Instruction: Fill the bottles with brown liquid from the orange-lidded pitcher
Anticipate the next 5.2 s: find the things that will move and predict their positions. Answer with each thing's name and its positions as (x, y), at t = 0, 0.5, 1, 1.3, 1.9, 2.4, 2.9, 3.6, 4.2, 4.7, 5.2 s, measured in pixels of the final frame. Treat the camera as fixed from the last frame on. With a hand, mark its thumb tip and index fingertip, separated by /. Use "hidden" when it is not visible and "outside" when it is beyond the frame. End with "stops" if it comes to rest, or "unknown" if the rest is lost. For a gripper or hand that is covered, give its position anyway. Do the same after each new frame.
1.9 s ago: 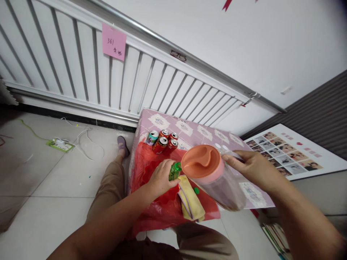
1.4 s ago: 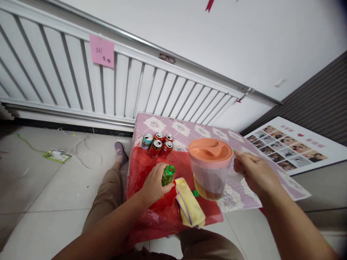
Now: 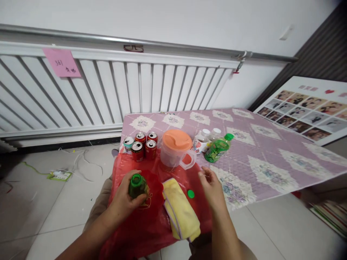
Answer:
green bottle cap: (191, 194) (190, 193) (187, 184) (149, 177) (136, 177) (136, 180) (141, 178) stops
left hand: (144, 192)/(139, 173) (143, 191)/(139, 172) (144, 191)/(140, 172) (145, 191)/(140, 171) (145, 190)/(143, 173) (146, 192)/(145, 176) (145, 192)/(146, 174) stops
right hand: (199, 172)/(201, 167) (189, 194)/(187, 187) (186, 186)/(187, 179) (148, 182)/(144, 169) (138, 182)/(129, 172) (139, 183)/(128, 178) (138, 184)/(140, 178) (140, 183)/(136, 169) (136, 182)/(144, 162) (142, 186)/(141, 170) (141, 184)/(141, 167)

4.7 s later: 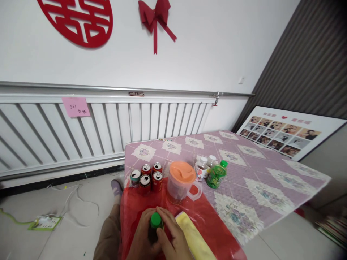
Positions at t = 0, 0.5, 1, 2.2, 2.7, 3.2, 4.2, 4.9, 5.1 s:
green bottle cap: (156, 220) (156, 219) (152, 220) (152, 219) (152, 219) (152, 218) (153, 218) (151, 214) (151, 214)
yellow cloth: (194, 237) (194, 237) (194, 237) (214, 248) (149, 210) (171, 240) (172, 237) (168, 245) (171, 239)
left hand: (161, 233)/(158, 213) (162, 234)/(157, 212) (158, 233)/(154, 212) (158, 234)/(153, 211) (160, 233)/(157, 215) (162, 233)/(156, 212) (149, 241)/(155, 210) (148, 242)/(145, 204) (144, 241)/(145, 204)
right hand: (159, 228)/(156, 209) (158, 225)/(155, 206) (160, 229)/(160, 209) (211, 241)/(211, 225) (160, 222)/(147, 201) (178, 247)/(171, 221) (172, 228)/(171, 213) (167, 238)/(166, 224) (170, 231)/(171, 215)

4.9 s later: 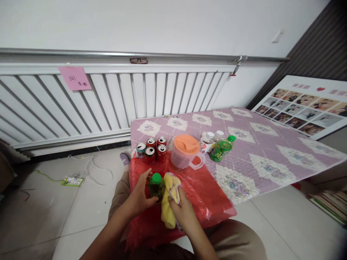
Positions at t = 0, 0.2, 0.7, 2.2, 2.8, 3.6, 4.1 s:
green plastic bottle: (156, 188) (156, 189) (154, 185) (154, 186) (152, 183) (151, 180) (154, 185)
yellow cloth: (171, 199) (174, 195) (166, 194) (170, 192) (165, 197) (153, 194) (177, 201)
left hand: (154, 197)/(151, 170) (151, 196)/(151, 170) (156, 192)/(150, 172) (152, 193)/(151, 170) (155, 190)/(149, 173) (155, 189)/(151, 172) (156, 192)/(148, 170)
right hand: (171, 195)/(170, 186) (173, 190)/(175, 179) (166, 195)/(166, 185) (168, 193)/(170, 181) (170, 212)/(162, 194) (162, 209)/(148, 191) (180, 203)/(179, 185)

